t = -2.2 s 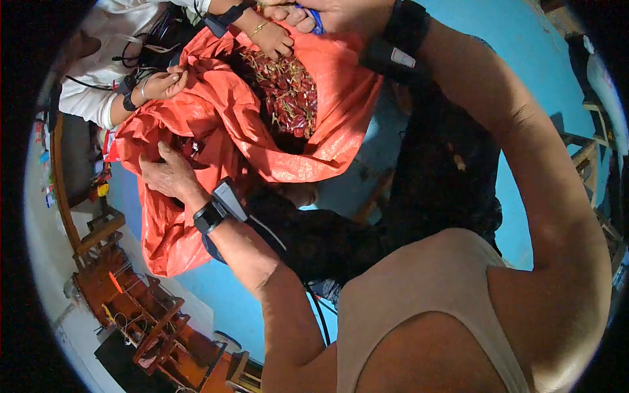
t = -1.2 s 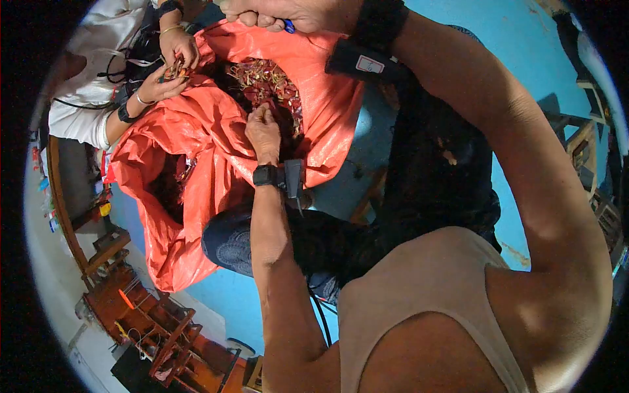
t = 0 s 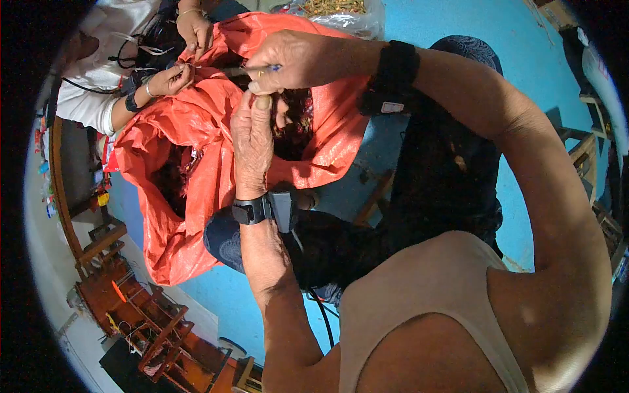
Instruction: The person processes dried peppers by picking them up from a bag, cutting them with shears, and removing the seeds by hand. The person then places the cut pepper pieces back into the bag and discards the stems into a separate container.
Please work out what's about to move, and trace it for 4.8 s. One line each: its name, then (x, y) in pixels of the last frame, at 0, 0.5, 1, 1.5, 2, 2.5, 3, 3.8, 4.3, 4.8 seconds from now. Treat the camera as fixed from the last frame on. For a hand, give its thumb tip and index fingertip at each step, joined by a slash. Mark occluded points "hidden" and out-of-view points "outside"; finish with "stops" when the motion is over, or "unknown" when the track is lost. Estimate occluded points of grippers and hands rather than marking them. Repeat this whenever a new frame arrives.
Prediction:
blue-handled shears: (252, 70) (265, 60) (309, 15) (301, 4) (313, 15) (243, 68) (235, 60) (262, 53) (314, 4) (316, 8)
dried red pepper: (274, 102) (225, 91) (176, 154) hidden hidden hidden hidden hidden hidden hidden
dried red pepper: hidden hidden hidden hidden (260, 101) (234, 108) (259, 109) (236, 93) (226, 105) (174, 186)
left hand: (266, 92)/(279, 90) (222, 85)/(231, 87) (157, 154)/(169, 145) (271, 119)/(260, 113) (259, 95)/(259, 100) (221, 92)/(229, 94) (242, 89)/(259, 82) (231, 88)/(240, 93) (229, 111)/(230, 100) (191, 124)/(202, 112)
right hand: (253, 95)/(270, 92) (229, 59)/(254, 68) outside outside outside (253, 93)/(253, 86) (230, 85)/(248, 80) (238, 75)/(266, 79) outside outside

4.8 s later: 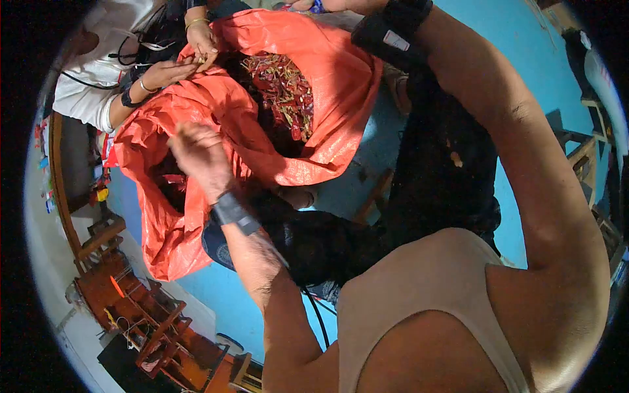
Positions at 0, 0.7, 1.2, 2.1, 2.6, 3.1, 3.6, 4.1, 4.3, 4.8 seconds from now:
blue-handled shears: (316, 6) outside (242, 49) (251, 52) (250, 70) (265, 30) (264, 43) (265, 49) (265, 53) (264, 55)
dried red pepper: hidden (260, 87) (241, 93) (247, 90) (243, 97) (237, 107) (218, 128) (221, 124) (222, 122) (225, 119)
left hand: (190, 120)/(202, 108) (258, 93)/(251, 83) (234, 93)/(224, 83) (259, 85)/(255, 79) (251, 91)/(248, 87) (222, 102)/(223, 95) (201, 128)/(203, 119) (187, 166)/(207, 160) (190, 164)/(209, 163) (208, 111)/(211, 106)
right hand: outside (251, 11)/(253, 20) (235, 82)/(251, 77) (247, 76)/(267, 74) (247, 89)/(270, 85) (258, 48)/(273, 46) (255, 62)/(281, 54) (254, 66)/(276, 56) (257, 68)/(274, 60) (257, 70)/(269, 62)

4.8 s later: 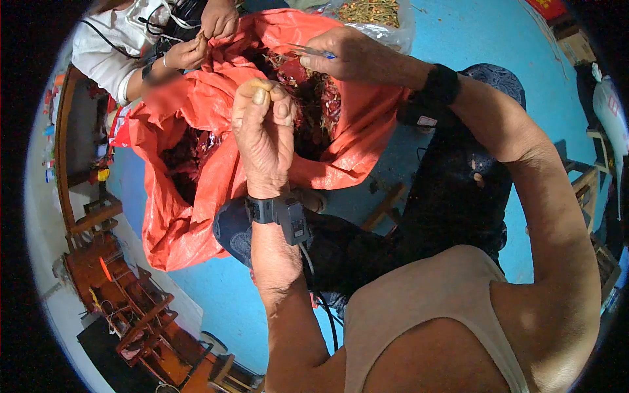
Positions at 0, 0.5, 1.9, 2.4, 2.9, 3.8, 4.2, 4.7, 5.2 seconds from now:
blue-handled shears: (313, 52) (315, 64) (327, 6) outside outside outside (298, 50) (303, 35) (369, 4)
dried red pepper: (271, 106) (286, 90) (226, 93) (237, 118) (237, 118) (237, 118) (237, 118) (237, 118) hidden
dried red pepper: hidden hidden hidden hidden hidden (298, 68) (314, 78) (289, 72) (234, 109)
left hand: (258, 94)/(262, 90) (311, 80)/(297, 63) (217, 82)/(215, 82) (157, 154)/(169, 128) unknown
right hand: (306, 65)/(316, 60) (307, 78)/(318, 72) outside outside unknown

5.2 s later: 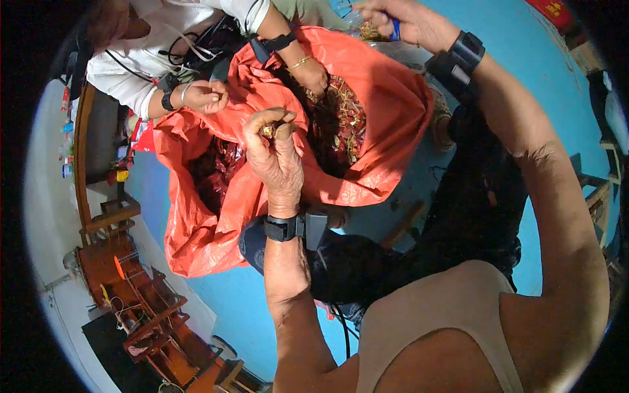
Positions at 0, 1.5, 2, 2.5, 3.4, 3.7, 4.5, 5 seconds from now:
blue-handled shears: (394, 28) (309, 103) (320, 106) (325, 104) (310, 101) (320, 102) (312, 85) (327, 100)
dried red pepper: (269, 131) (282, 114) (296, 115) (299, 112) (294, 109) (287, 110) (297, 111) (296, 111)
left hand: (283, 122)/(274, 114) (288, 116)/(281, 104) (299, 116)/(301, 107) (305, 117)/(303, 105) (299, 112)/(296, 104) (292, 111)/(283, 105) (307, 115)/(295, 103) (303, 113)/(295, 105)
right hand: outside/(371, 7) (328, 118)/(322, 99) (337, 122)/(329, 98) (350, 115)/(339, 108) (327, 112)/(328, 115) (325, 121)/(324, 105) (323, 100)/(337, 113) (335, 119)/(333, 107)

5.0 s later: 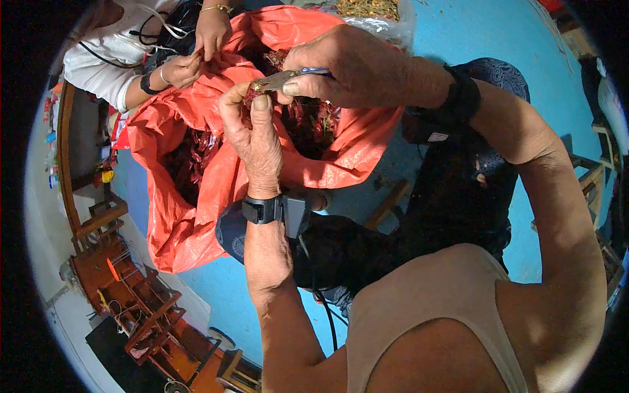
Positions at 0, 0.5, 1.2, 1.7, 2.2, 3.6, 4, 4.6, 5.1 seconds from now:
blue-handled shears: (285, 78) (269, 61) (285, 75) (283, 78) (288, 78) (275, 31) (331, 5) (333, 9) (329, 1)
dried red pepper: (255, 92) (253, 90) (253, 87) (260, 88) (269, 87) hidden hidden hidden hidden
left hand: (261, 94)/(254, 87) (261, 92)/(258, 80) (254, 91)/(256, 79) (256, 93)/(264, 81) (265, 91)/(271, 83) (271, 93)/(274, 86) (320, 118)/(309, 99) (326, 104)/(325, 87) (302, 74)/(304, 75)
right hand: (293, 97)/(293, 84) (295, 83)/(304, 81) (294, 99)/(298, 79) (302, 88)/(303, 69) (301, 86)/(306, 72) (299, 40)/(306, 33) (321, 29)/(338, 9) (329, 21)/(335, 2) (329, 12)/outside

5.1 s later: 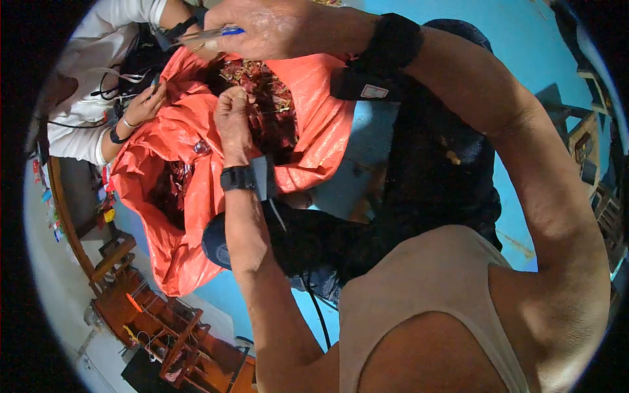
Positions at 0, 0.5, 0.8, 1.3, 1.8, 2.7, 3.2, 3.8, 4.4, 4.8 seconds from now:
blue-handled shears: (210, 36) (211, 70) (204, 64) (202, 42) (206, 24) (202, 54) (208, 120) (178, 78) (242, 30) (248, 18)
dried red pepper: (255, 115) (169, 194) hidden hidden hidden hidden hidden hidden hidden hidden
long dried red pepper: hidden hidden hidden hidden (235, 79) (212, 102) (231, 146) (200, 121) (191, 155) hidden
left hand: (242, 92)/(245, 92) (163, 146)/(164, 130) (180, 133)/(186, 123) (260, 103)/(257, 97) (233, 98)/(231, 88) (207, 139)/(207, 116) (212, 137)/(249, 128) (203, 115)/(212, 111) (191, 148)/(179, 142) (219, 128)/(216, 121)
right hand: (215, 46)/(212, 28) (214, 89)/(219, 79) (205, 72)/(211, 61) (205, 57)/(215, 43) (209, 33)/(216, 27) (198, 84)/(218, 65) (206, 134)/(221, 111) (169, 107)/(194, 110) (194, 13)/(199, 23) outside/(202, 2)

